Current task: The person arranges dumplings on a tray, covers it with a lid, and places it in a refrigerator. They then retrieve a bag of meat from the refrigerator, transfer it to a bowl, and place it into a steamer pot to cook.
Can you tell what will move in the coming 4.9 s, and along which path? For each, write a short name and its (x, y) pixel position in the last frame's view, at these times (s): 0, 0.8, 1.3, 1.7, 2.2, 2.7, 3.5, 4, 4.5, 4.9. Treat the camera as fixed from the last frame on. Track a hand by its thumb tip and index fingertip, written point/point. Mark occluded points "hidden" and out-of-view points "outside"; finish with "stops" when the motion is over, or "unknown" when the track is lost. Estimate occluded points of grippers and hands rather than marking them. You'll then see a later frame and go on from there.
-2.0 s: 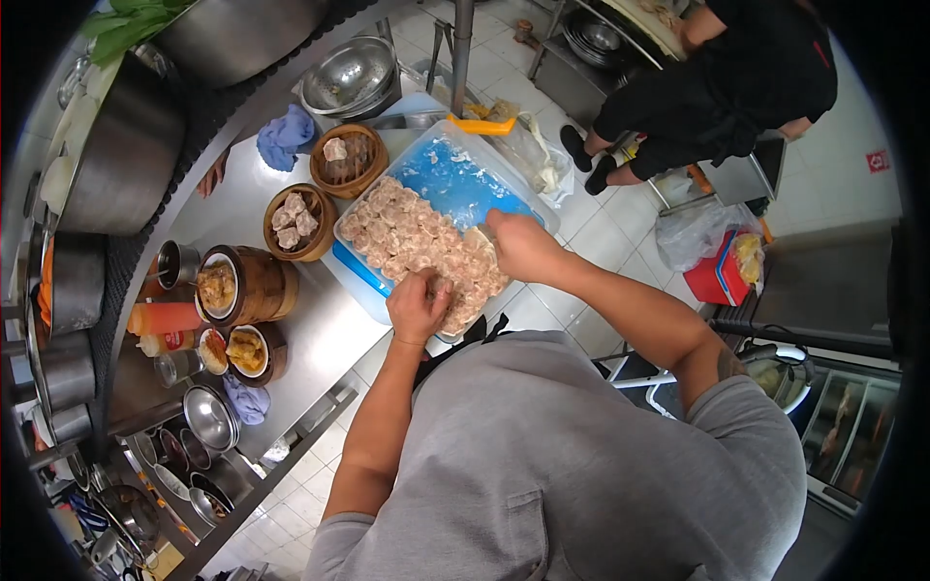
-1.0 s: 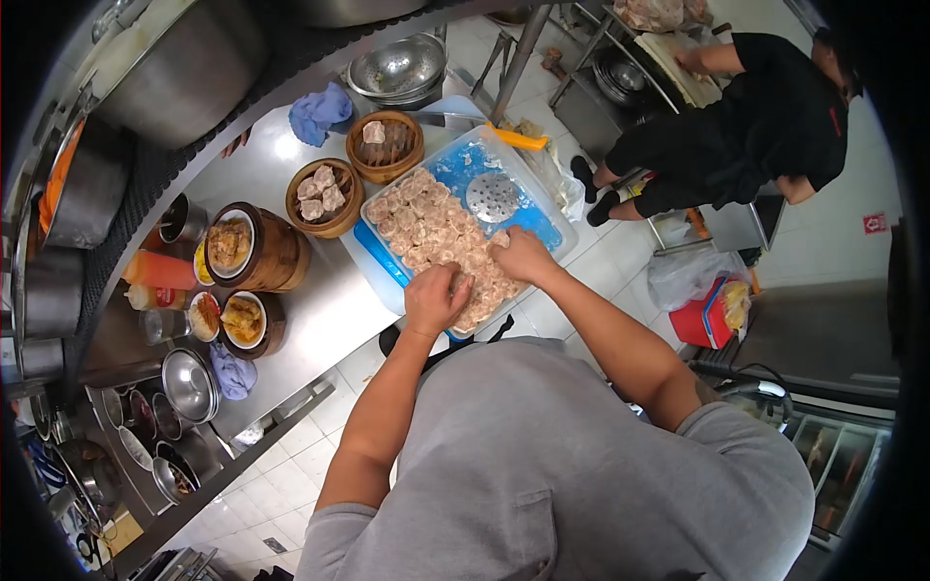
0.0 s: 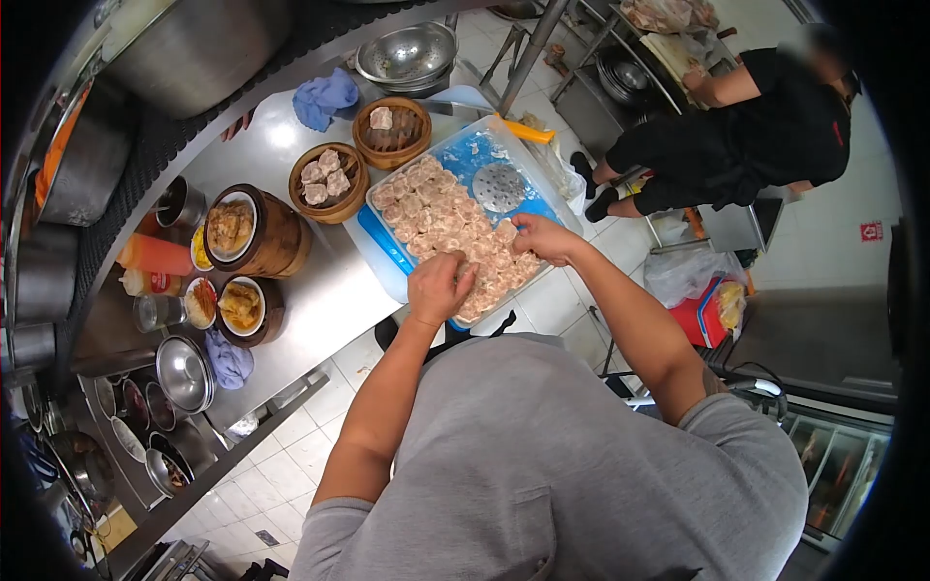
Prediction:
raw dumpling: hidden (525, 242) (502, 227) (480, 237) (454, 243) (430, 224) (383, 134) stops
raw dumpling: hidden (532, 234) (520, 224) (496, 235) (478, 239) (490, 205) (402, 109) stops
left hand: (476, 268)/(464, 261) (474, 267)/(460, 261) (516, 241)/(499, 214) (483, 249)/(481, 232) (462, 244)/(465, 233) (431, 218)/(433, 209) (375, 141)/(386, 125) (387, 169)/(383, 148) (438, 258)/(439, 245) (440, 247)/(433, 244)
right hand: (512, 249)/(502, 231) (526, 244)/(509, 230) (528, 212)/(514, 202) (496, 233)/(482, 222) (474, 238)/(468, 227) (481, 208)/(477, 197) (398, 119)/(401, 104) (496, 168)/(479, 150) (517, 253)/(503, 229) (518, 254)/(514, 235)

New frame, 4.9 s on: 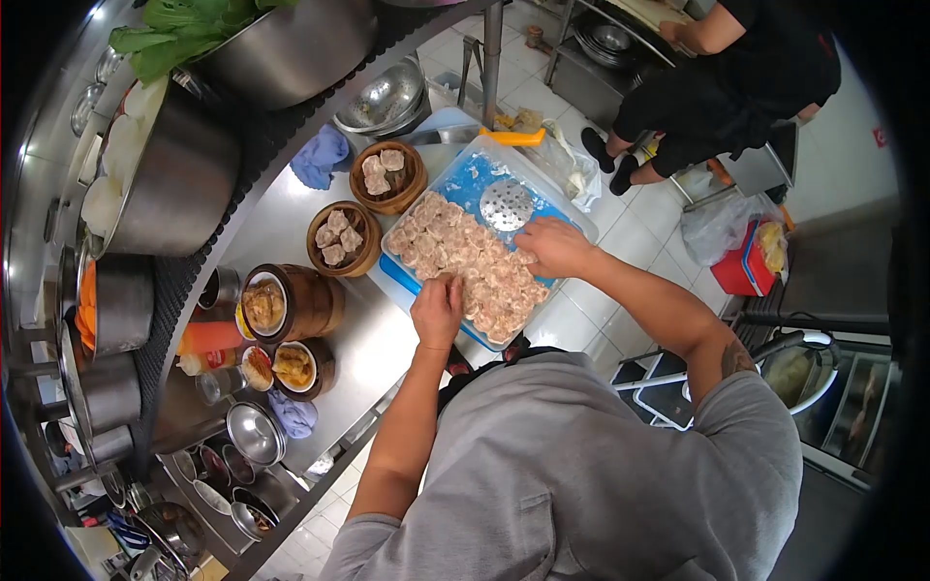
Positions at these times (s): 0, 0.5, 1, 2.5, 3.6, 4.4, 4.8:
clear plastic dumpling tray: (485, 240) (485, 240) (485, 240) (489, 238) (490, 254) (482, 273) (463, 272)
blue plastic lid: (482, 243) (482, 243) (482, 243) (483, 242) (486, 251) (492, 257) (640, 215)
perforated metal disc: (506, 205) (506, 205) (506, 205) (506, 205) (511, 223) (506, 247) (491, 256)
light bamboo steamer basket: (343, 238) (343, 238) (343, 238) (364, 164) (382, 165) stops
raw dumpling: (525, 253) (531, 239) (394, 174) hidden hidden hidden hidden
left hand: (458, 279)/(450, 279) (458, 281)/(452, 280) (421, 296)/(415, 291) (339, 181)/(351, 195) (452, 337)/(458, 338) (434, 361)/(437, 366) (396, 347)/(397, 347)
right hand: (535, 268)/(526, 250) (544, 252)/(541, 236) (402, 180)/(401, 166) (565, 214)/(573, 205) (580, 229)/(562, 240) (558, 250)/(547, 251) (725, 263)/(734, 260)

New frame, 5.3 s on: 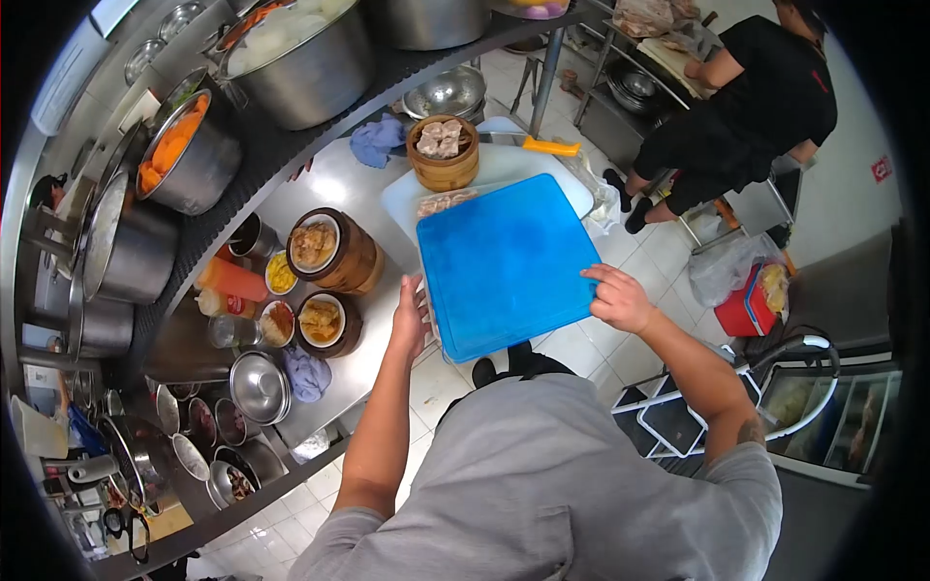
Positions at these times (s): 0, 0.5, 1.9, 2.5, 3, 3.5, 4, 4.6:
clear plastic dumpling tray: (494, 267) (491, 261) (824, 253) (865, 333) (871, 332) hidden hidden hidden
blue plastic lid: (507, 266) (493, 253) (826, 252) (866, 336) (872, 335) hidden hidden hidden
left hand: (405, 277)/(419, 278) (427, 278)/(420, 265) (819, 169)/(813, 173) unknown
right hand: (597, 308)/(607, 307) (576, 300)/(579, 298) (828, 309)/(823, 300) (863, 340)/(854, 349) (873, 330)/(865, 341) unknown

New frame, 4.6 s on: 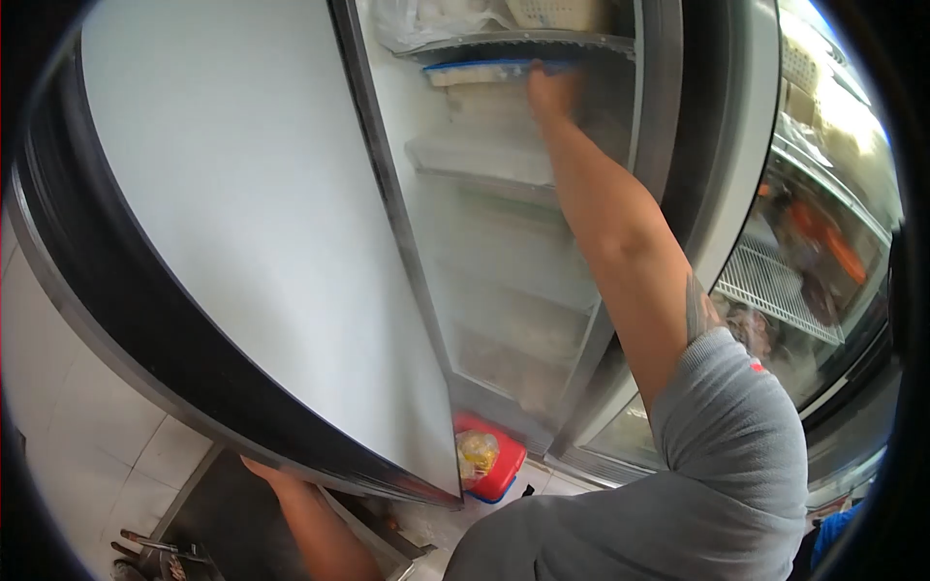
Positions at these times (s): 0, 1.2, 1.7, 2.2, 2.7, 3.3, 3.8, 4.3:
stainless steel refrigerator door: (240, 269) (692, 471) hidden hidden hidden hidden hidden hidden
left hand: (241, 429)/(243, 399) (591, 199)/(592, 193) unknown
right hand: (537, 57)/(558, 55) (699, 520)/(701, 519) unknown

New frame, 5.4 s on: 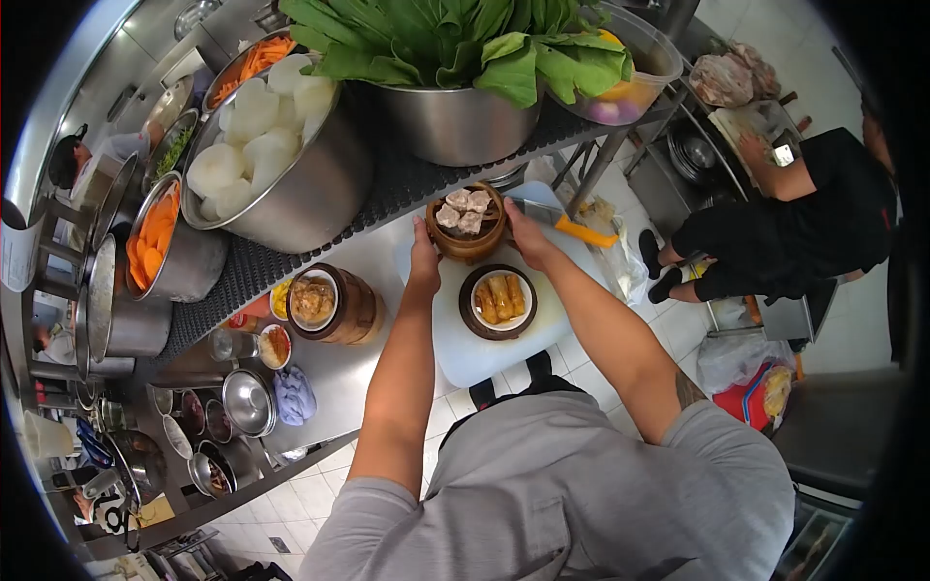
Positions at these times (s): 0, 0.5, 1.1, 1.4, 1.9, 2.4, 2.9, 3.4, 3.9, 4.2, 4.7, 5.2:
light bamboo steamer basket: (466, 216) (471, 231) (503, 285) (502, 289) (504, 293) (530, 322) (544, 328) (548, 327) (550, 324) (546, 319) stops
light bamboo steamer basket: (468, 247) (475, 273) (500, 312) (498, 316) (503, 318) (517, 328) (531, 337) (535, 335) stops
dark steamer basket with yellow rolls: (497, 301) (497, 301) (497, 301) (497, 301) (501, 338) (505, 344) (508, 350) stops
stack of dark-topped steamers with a white dish: (331, 304) (331, 304) (331, 304) (331, 304) (331, 304) (331, 304) (331, 304) (342, 315) (381, 353) (387, 372) (395, 373) (396, 373)
left hand: (415, 218)/(430, 223) (416, 230)/(433, 230) (455, 277)/(462, 278) (451, 284)/(459, 283) (449, 295)/(470, 292) (476, 309)/(493, 303) (279, 341)/(296, 326) (301, 319)/(319, 305) (334, 358)/(355, 339) (346, 391)/(362, 369) (378, 408)/(392, 395) (382, 409)/(394, 395)
right hand: (506, 200)/(499, 211) (520, 216)/(502, 224) (551, 281)/(532, 283) (549, 287)/(533, 287) (552, 292)/(533, 290) (559, 335)/(533, 341) (571, 330)/(545, 316) (573, 328)/(548, 315) (570, 329)/(547, 320) (567, 324)/(543, 319) stops

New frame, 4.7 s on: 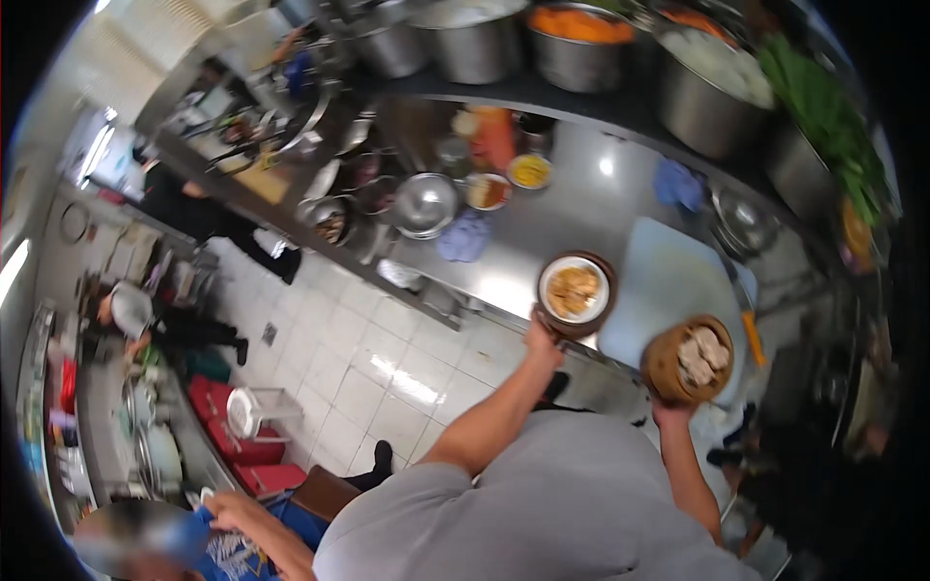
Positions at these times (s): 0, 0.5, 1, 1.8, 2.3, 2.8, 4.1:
light bamboo steamer basket: (697, 357) (697, 358) (696, 359) (695, 359) (692, 369) (697, 370) (798, 461)
stack of dark-topped steamers with a white dish: (575, 292) (575, 293) (572, 292) (562, 310) (551, 306) hidden hidden
right hand: (701, 378)/(686, 358) (702, 377)/(687, 359) (703, 380)/(686, 363) (709, 375)/(694, 357) (712, 379)/(702, 357) (714, 376)/(710, 352) (804, 470)/(809, 449)

